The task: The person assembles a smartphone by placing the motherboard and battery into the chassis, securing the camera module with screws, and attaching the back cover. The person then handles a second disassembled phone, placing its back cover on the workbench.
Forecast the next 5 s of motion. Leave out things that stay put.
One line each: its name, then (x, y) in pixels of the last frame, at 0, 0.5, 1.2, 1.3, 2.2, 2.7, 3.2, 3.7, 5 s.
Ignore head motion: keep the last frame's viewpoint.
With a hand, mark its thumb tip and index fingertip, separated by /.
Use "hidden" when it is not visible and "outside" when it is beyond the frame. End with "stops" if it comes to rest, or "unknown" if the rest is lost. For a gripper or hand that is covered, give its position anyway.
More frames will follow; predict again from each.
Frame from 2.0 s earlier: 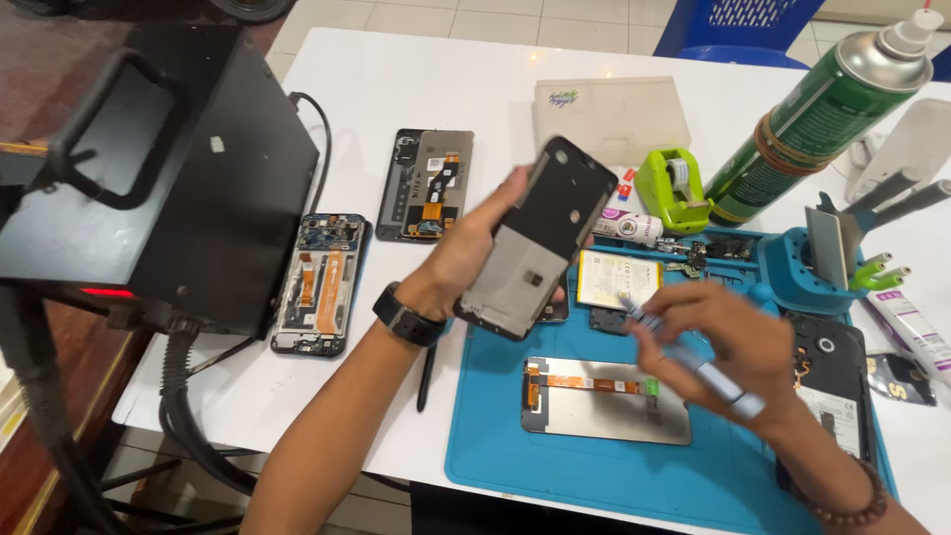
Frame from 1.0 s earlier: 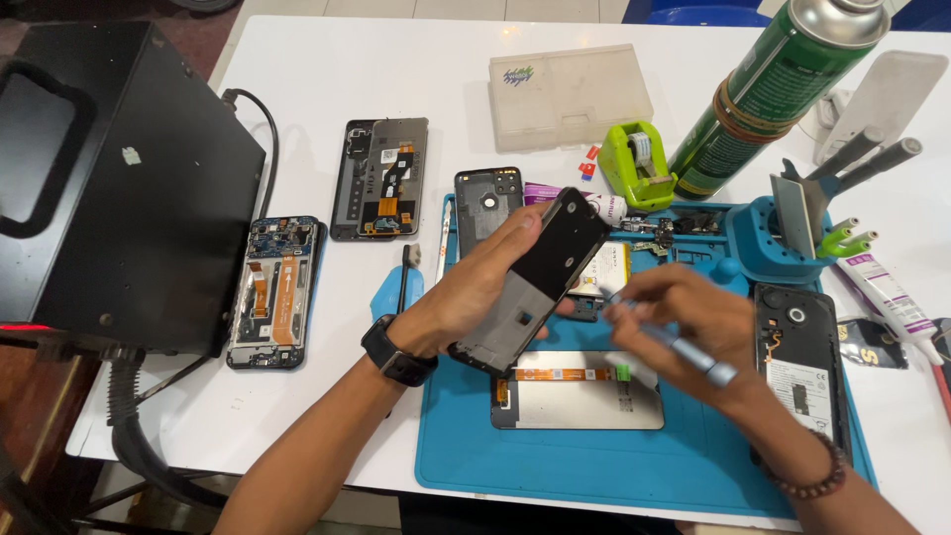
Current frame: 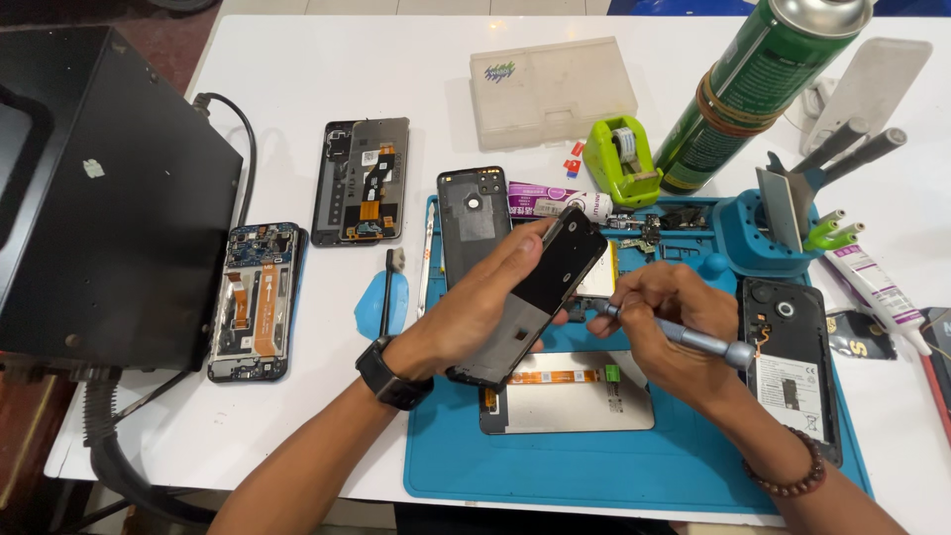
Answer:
phone chassis (black and silver mid-frame): (530, 297) (532, 298) (527, 292) (529, 286) (518, 272) (517, 269) (514, 262) (516, 267) (504, 254)
blue-gray metal precision knife: (672, 331) (676, 337) (629, 385) (644, 366) (606, 412) (614, 394) (625, 390) (616, 399) (607, 435)
left hand: (534, 238)/(565, 223) (532, 238)/(563, 224) (521, 229)/(555, 212) (518, 228)/(554, 213) (492, 213)/(527, 191) (487, 212)/(527, 187) (475, 209)/(520, 188) (477, 211)/(517, 178) (438, 203)/(527, 189)
right hand: (628, 291)/(630, 291) (629, 291)/(632, 301) (585, 347)/(591, 353) (601, 330)/(604, 336) (559, 384)/(565, 389) (569, 365)/(574, 371) (582, 365)/(585, 373) (575, 373)/(580, 383) (557, 387)/(549, 350)

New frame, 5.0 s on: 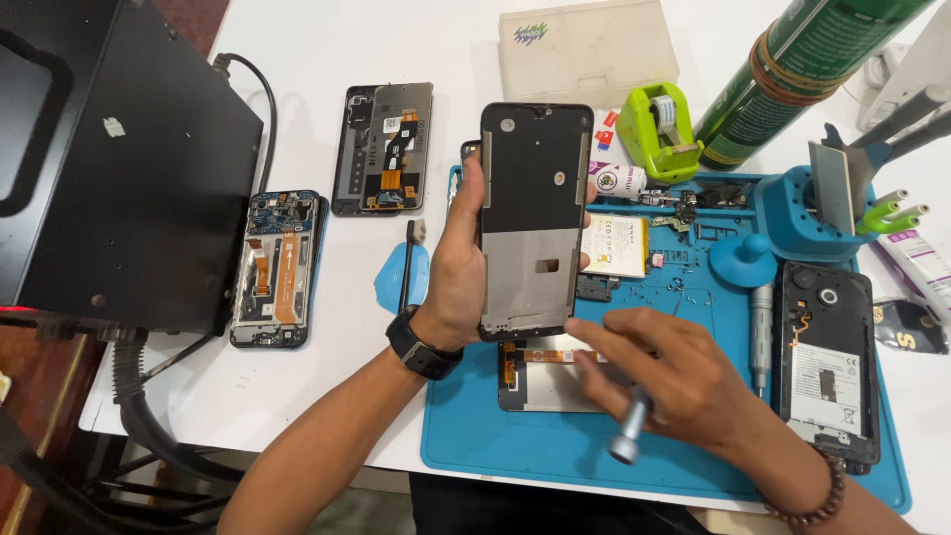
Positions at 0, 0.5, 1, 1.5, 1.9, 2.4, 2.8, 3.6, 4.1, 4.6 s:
phone chassis (black and silver mid-frame): (533, 221) (520, 219) (515, 215) (527, 218) (521, 215) (457, 173) (414, 153) (404, 150) (472, 184) (516, 211)
blue-gray metal precision knife: (635, 416) (602, 399) (622, 390) (596, 394) (670, 367) (631, 353) (406, 391) (376, 394) (419, 314) (419, 314)
left hand: (464, 164)/(561, 150) (449, 162)/(551, 149) (444, 162)/(550, 160) (455, 168)/(559, 155) (450, 158)/(554, 146) (377, 120)/(487, 105) (333, 106)/(439, 94) (326, 104)/(431, 90) (408, 135)/(499, 124) (458, 158)/(535, 138)
right hand: (583, 364)/(576, 326) (580, 342)/(579, 319) (577, 338)/(581, 312) (580, 357)/(565, 318) (634, 296)/(643, 293) (591, 319)/(619, 322) (467, 370)/(441, 362) (421, 366)/(396, 354) (645, 357)/(617, 335) (659, 434)/(639, 318)

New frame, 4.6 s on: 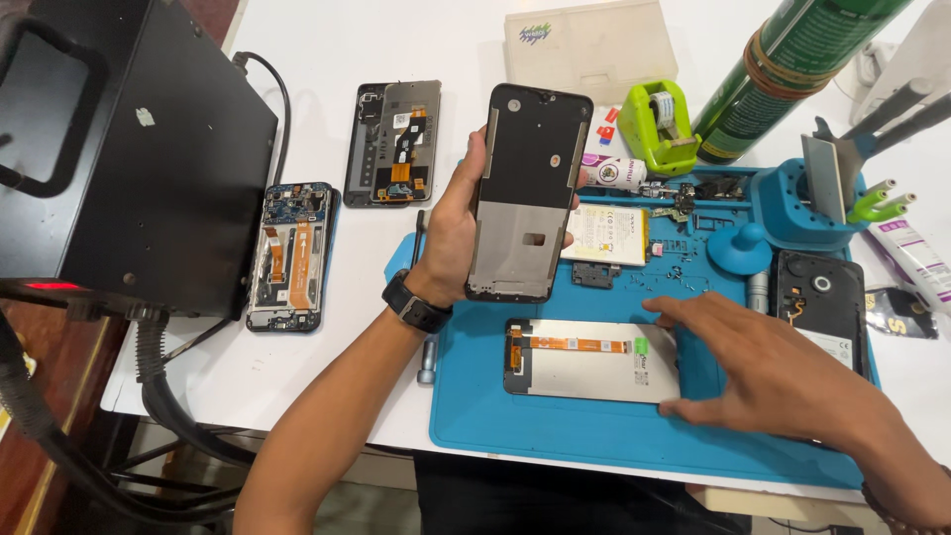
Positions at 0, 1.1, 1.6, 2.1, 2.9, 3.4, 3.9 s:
phone chassis (black and silver mid-frame): (528, 195) (517, 192) (520, 191) (541, 202) (572, 224) (595, 248) (606, 249)
display panel with orange flex cable and green sticker: (591, 360) (673, 273) (672, 260) (644, 271) (619, 275) (621, 247) (619, 247)
left hand: (474, 143)/(547, 126) (458, 165)/(503, 113) (470, 175)/(501, 117) (503, 197)/(522, 140) (550, 237)/(548, 149) (600, 270)/(574, 157) (610, 277)/(616, 192)
right hand: (665, 414)/(647, 303) (665, 295)/(745, 164) (659, 276)/(753, 153) (631, 276)/(704, 165) (622, 269)/(654, 173) (623, 274)/(677, 150) (622, 275)/(661, 154)

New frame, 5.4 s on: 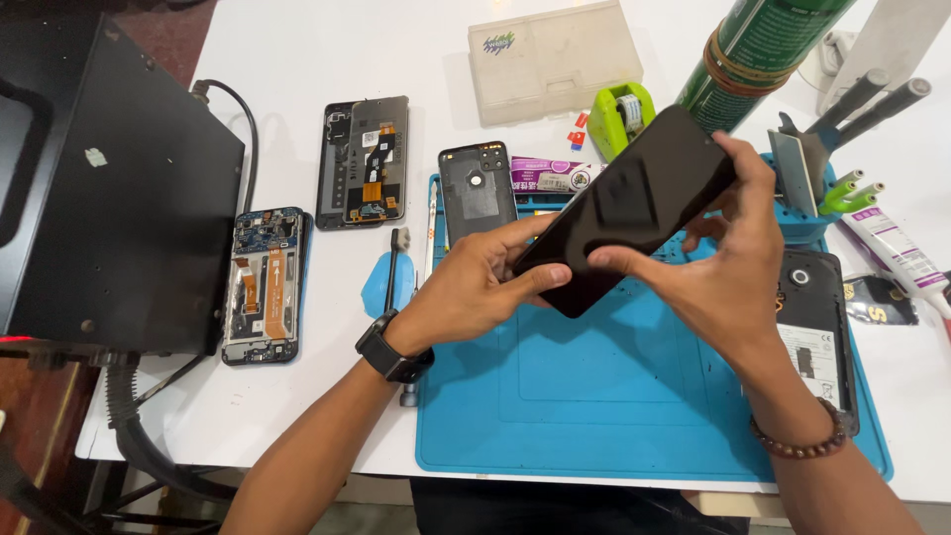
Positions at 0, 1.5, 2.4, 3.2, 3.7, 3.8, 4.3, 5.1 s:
phone chassis (black and silver mid-frame): (621, 213) (594, 212) (585, 261) (518, 272) (518, 292) (520, 304) (571, 359) (571, 361)
left hand: (564, 272)/(578, 214) (539, 247)/(545, 249) (540, 264)/(558, 241) (472, 254)/(496, 253) (477, 272)/(498, 274) (482, 284)/(504, 286) (540, 339)/(548, 321) (562, 375)/(568, 357)
right hand: (617, 249)/(713, 159) (706, 158)/(673, 175) (640, 244)/(634, 214) (578, 407)/(622, 319) (602, 438)/(613, 342) (616, 437)/(635, 338) (670, 372)/(656, 326) (624, 408)/(611, 346)

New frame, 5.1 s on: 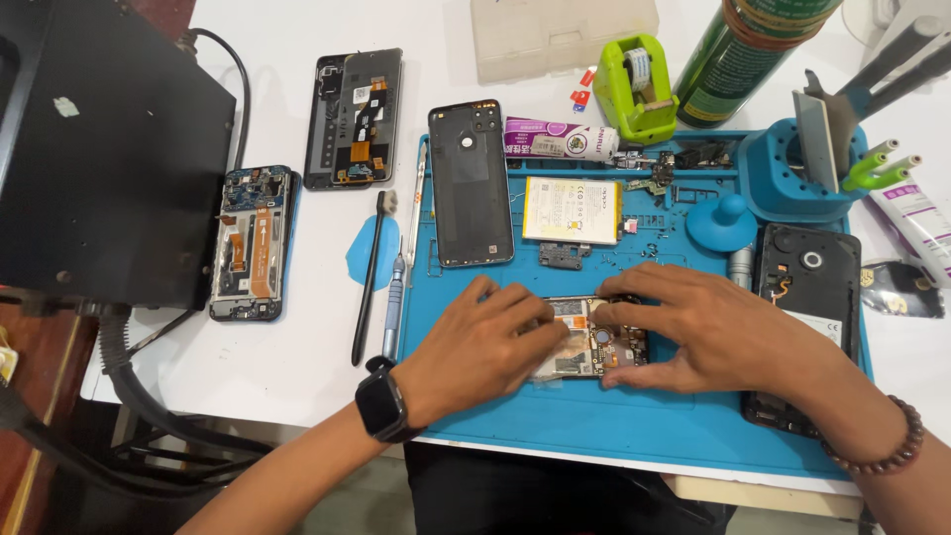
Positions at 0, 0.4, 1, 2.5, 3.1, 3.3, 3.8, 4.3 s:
left hand: (550, 348)/(557, 331) (557, 362)/(560, 330) (561, 358)/(562, 321) (561, 353)/(568, 314) (561, 352)/(567, 316) (563, 353)/(569, 316) (563, 353)/(571, 311) (560, 353)/(575, 308)
right hand: (610, 386)/(604, 321) (608, 383)/(600, 314) (608, 380)/(591, 313) (614, 378)/(591, 309) (612, 379)/(586, 309) (616, 380)/(592, 313) (614, 382)/(599, 321) (615, 380)/(595, 311)

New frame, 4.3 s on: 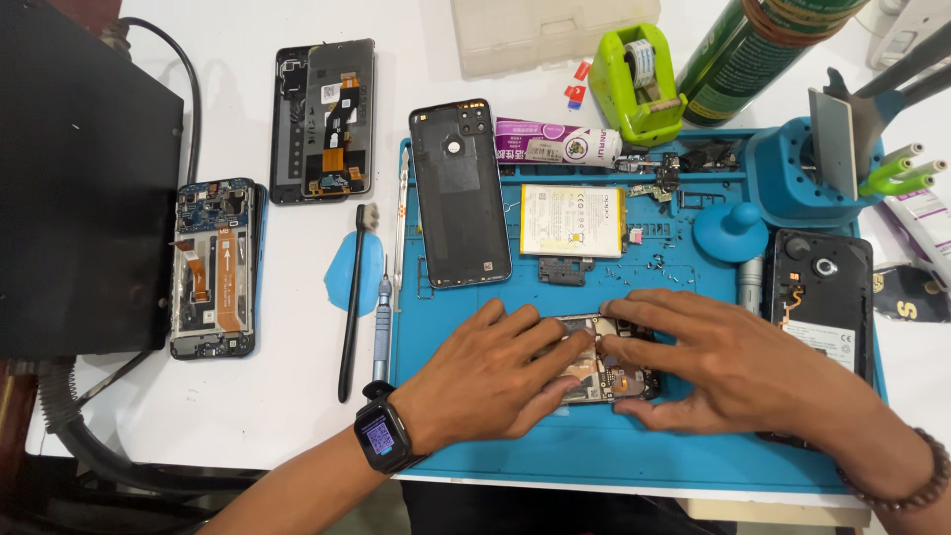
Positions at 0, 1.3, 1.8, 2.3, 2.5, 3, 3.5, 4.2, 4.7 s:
left hand: (568, 388)/(583, 337) (576, 401)/(583, 343) (539, 379)/(538, 334) (506, 353)/(538, 307) (508, 385)/(524, 357) (481, 375)/(498, 336) (513, 384)/(512, 338) (520, 382)/(516, 334) (537, 360)/(518, 307)
right hand: (629, 413)/(605, 338) (636, 425)/(614, 350) (631, 425)/(616, 352) (618, 427)/(571, 344) (597, 427)/(567, 332) (597, 421)/(546, 339) (617, 415)/(596, 325) (607, 421)/(573, 336) (605, 427)/(569, 339)

